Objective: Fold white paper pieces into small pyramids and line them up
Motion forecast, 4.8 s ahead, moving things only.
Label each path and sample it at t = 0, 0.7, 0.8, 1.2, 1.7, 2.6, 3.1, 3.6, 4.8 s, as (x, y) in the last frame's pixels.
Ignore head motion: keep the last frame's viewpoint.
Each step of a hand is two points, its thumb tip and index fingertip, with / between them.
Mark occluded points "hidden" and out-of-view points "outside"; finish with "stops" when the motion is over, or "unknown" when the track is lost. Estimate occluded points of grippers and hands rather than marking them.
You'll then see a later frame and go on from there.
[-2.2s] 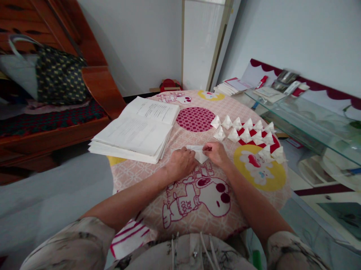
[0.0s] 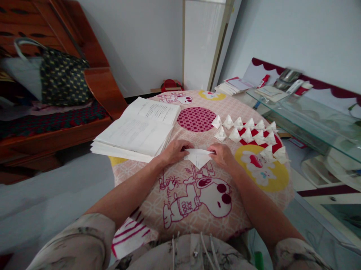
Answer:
left hand: (186, 153)/(193, 149) (191, 155)/(195, 158) (191, 157)/(194, 160) (192, 158)/(191, 163) (191, 157)/(191, 163) (191, 159)/(190, 163) (197, 166)/(198, 159) (198, 167)/(199, 160) (198, 166)/(196, 162)
right hand: (212, 154)/(206, 154) (210, 156)/(207, 161) (209, 157)/(207, 162) (210, 159)/(208, 163) (211, 159)/(210, 164) (211, 159)/(210, 164) (212, 159)/(211, 165) (213, 152)/(210, 152) (204, 156)/(202, 156)

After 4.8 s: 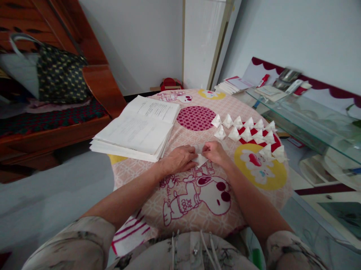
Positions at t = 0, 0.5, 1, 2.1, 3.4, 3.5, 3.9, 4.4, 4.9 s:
folded white paper: (201, 159) (198, 159) (199, 158) (198, 160) (199, 158) (198, 160) (202, 159) (198, 152) (195, 149)
left hand: (198, 164)/(195, 161) (191, 152)/(187, 152) (193, 155)/(190, 155) (195, 157)/(195, 159) (190, 156)/(190, 158) (192, 157)/(192, 159) (186, 155)/(187, 156) (201, 160)/(191, 164) (193, 153)/(189, 161)
right hand: (204, 155)/(202, 155) (204, 153)/(202, 154) (204, 157)/(202, 154) (203, 157)/(200, 160) (207, 158)/(207, 152) (203, 159)/(202, 158) (214, 156)/(212, 156) (211, 155)/(209, 152) (205, 157)/(200, 147)

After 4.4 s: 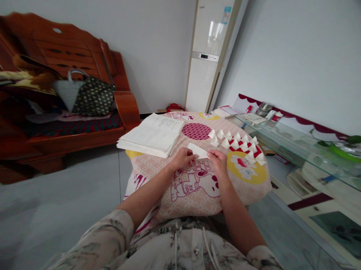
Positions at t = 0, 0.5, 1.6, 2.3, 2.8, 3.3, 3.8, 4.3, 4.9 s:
left hand: (200, 157)/(192, 161) (194, 154)/(191, 159) (192, 154)/(193, 158) (192, 155)/(193, 159) (193, 155)/(192, 160) (193, 156)/(192, 160) (197, 154)/(198, 156) (200, 157)/(202, 150) (199, 155)/(201, 149)
right hand: (208, 153)/(206, 152) (203, 155)/(199, 148) (204, 154)/(203, 158) (203, 155)/(203, 160) (204, 154)/(205, 161) (206, 156)/(203, 157) (203, 149)/(201, 149) (202, 154)/(201, 154) (202, 152)/(201, 155)

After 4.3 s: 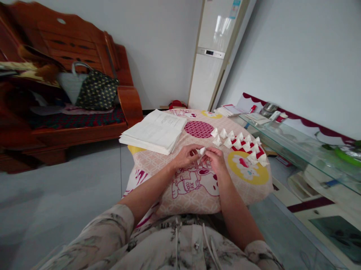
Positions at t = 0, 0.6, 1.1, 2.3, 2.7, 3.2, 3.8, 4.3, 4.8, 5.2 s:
left hand: (202, 155)/(204, 149) (201, 153)/(203, 147) (197, 153)/(198, 155) (199, 148)/(196, 155) (200, 149)/(196, 156) (201, 149)/(196, 157) (202, 150)/(197, 156) (202, 151)/(198, 155) (202, 151)/(195, 156) (200, 147)/(194, 155)
right hand: (204, 152)/(203, 153) (204, 150)/(203, 153) (200, 152)/(204, 156) (202, 154)/(204, 158) (201, 154)/(203, 157) (202, 154)/(205, 158) (207, 148)/(205, 155) (202, 151)/(203, 155) (202, 153)/(202, 157) (209, 149)/(210, 153)

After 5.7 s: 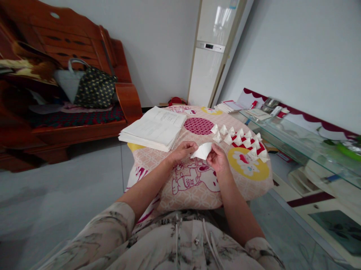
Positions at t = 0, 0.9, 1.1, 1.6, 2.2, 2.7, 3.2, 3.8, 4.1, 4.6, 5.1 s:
folded white paper: (202, 151) (198, 154) (198, 155) (203, 151) (198, 145) (198, 149) (199, 149) (199, 150) stops
left hand: (200, 149)/(196, 153) (199, 153)/(200, 154) (199, 154)/(201, 154) (198, 147)/(197, 150) (191, 140)/(187, 144) (199, 152)/(199, 147) (197, 152)/(199, 147) (199, 152)/(197, 150) (200, 152)/(197, 151) (201, 152)/(197, 153) (200, 147)/(200, 148)
right hand: (211, 143)/(210, 148) (205, 146)/(204, 150) (205, 146)/(203, 150) (210, 143)/(209, 145) (209, 144)/(209, 148) (202, 151)/(198, 143) (201, 150)/(201, 149) stops

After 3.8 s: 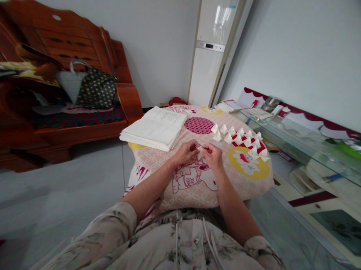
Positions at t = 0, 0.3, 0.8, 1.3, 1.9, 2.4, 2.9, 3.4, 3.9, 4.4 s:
left hand: (199, 151)/(198, 150) (200, 151)/(198, 151) (201, 152)/(198, 152) (200, 146)/(200, 147) (199, 143)/(194, 147) (201, 152)/(198, 152) (191, 153)/(199, 155) (197, 152)/(194, 152) (198, 149)/(192, 150) (199, 146)/(194, 149)
right hand: (201, 148)/(201, 150) (201, 149)/(201, 152) (203, 150)/(202, 152) (201, 150)/(202, 150) (205, 147)/(206, 144) (206, 152)/(201, 151) (205, 154)/(200, 154) (206, 153)/(204, 153) (203, 150)/(203, 151) (202, 151)/(204, 155)

